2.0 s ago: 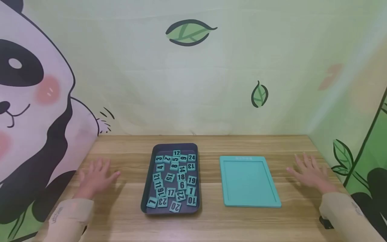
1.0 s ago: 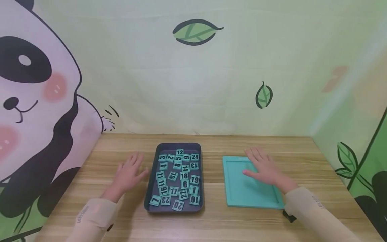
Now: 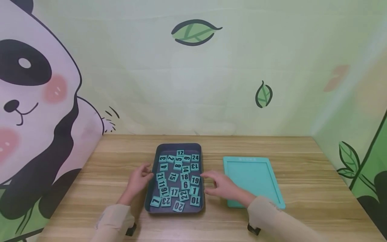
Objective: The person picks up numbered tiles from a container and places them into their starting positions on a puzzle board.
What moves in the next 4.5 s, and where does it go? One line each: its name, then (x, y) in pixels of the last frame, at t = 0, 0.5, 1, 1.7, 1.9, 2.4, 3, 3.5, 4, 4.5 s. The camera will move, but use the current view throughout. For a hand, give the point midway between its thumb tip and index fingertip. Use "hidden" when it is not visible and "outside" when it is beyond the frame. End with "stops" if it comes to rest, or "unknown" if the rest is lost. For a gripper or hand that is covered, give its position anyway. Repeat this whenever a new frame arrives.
teal number 1 tile: (195, 192) (195, 192) (194, 191) (192, 188) (192, 187) (208, 173) (229, 166) stops
right hand: (200, 177) (193, 184) (192, 186) (189, 183) (190, 181) (204, 168) (223, 162) (227, 161) (226, 161) (219, 158)

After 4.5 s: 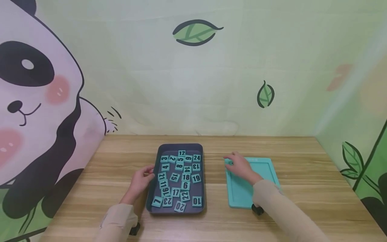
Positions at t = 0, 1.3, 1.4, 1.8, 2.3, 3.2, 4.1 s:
right hand: (220, 158) (179, 151) (177, 151) (172, 154) (170, 156) (172, 157) (175, 156)

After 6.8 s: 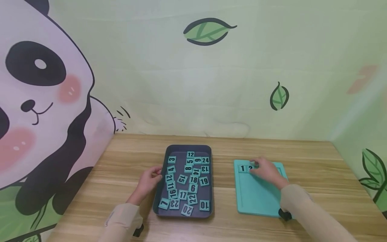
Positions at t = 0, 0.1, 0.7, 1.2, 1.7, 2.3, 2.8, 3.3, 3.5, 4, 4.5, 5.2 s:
teal number 3 tile: (172, 160) (172, 160) (172, 160) (172, 160) (172, 160) (172, 160) (172, 160) (175, 162) (175, 162) (176, 164) (178, 168) (181, 168)
right hand: (243, 162) (241, 160) (213, 155) (190, 153) (178, 156) (172, 161) (174, 160) (173, 160) (174, 158) (174, 160) (176, 164) (179, 164)

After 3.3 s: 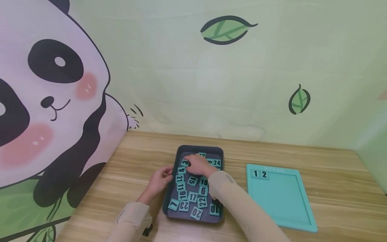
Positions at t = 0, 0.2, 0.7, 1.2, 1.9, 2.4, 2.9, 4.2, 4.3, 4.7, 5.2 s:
teal number 3 tile: (185, 163) (185, 163) (187, 165) (188, 169) (192, 170) (217, 168) (244, 164) (274, 175) stops
right hand: (183, 160) (185, 159) (185, 160) (186, 164) (190, 166) (213, 165) (237, 161) (266, 170) (266, 170) (263, 168) (246, 165)

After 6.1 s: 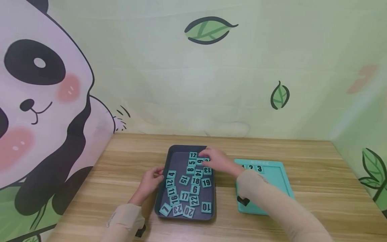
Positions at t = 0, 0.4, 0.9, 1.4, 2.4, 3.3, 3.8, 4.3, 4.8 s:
teal number 4 tile: (171, 174) (171, 174) (171, 174) (172, 175) (176, 177) (191, 167) (219, 164) (243, 162) (259, 162)
right hand: (197, 157) (183, 158) (172, 167) (171, 171) (175, 173) (190, 163) (214, 162) (236, 159) (251, 158)

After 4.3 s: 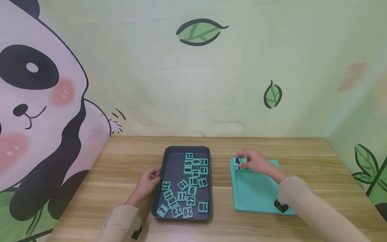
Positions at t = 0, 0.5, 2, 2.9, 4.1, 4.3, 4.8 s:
teal number 4 tile: (238, 161) (253, 161) (263, 167) stops
right hand: (231, 158) (246, 157) (253, 160) (206, 155) (186, 160) (188, 160) (185, 161)

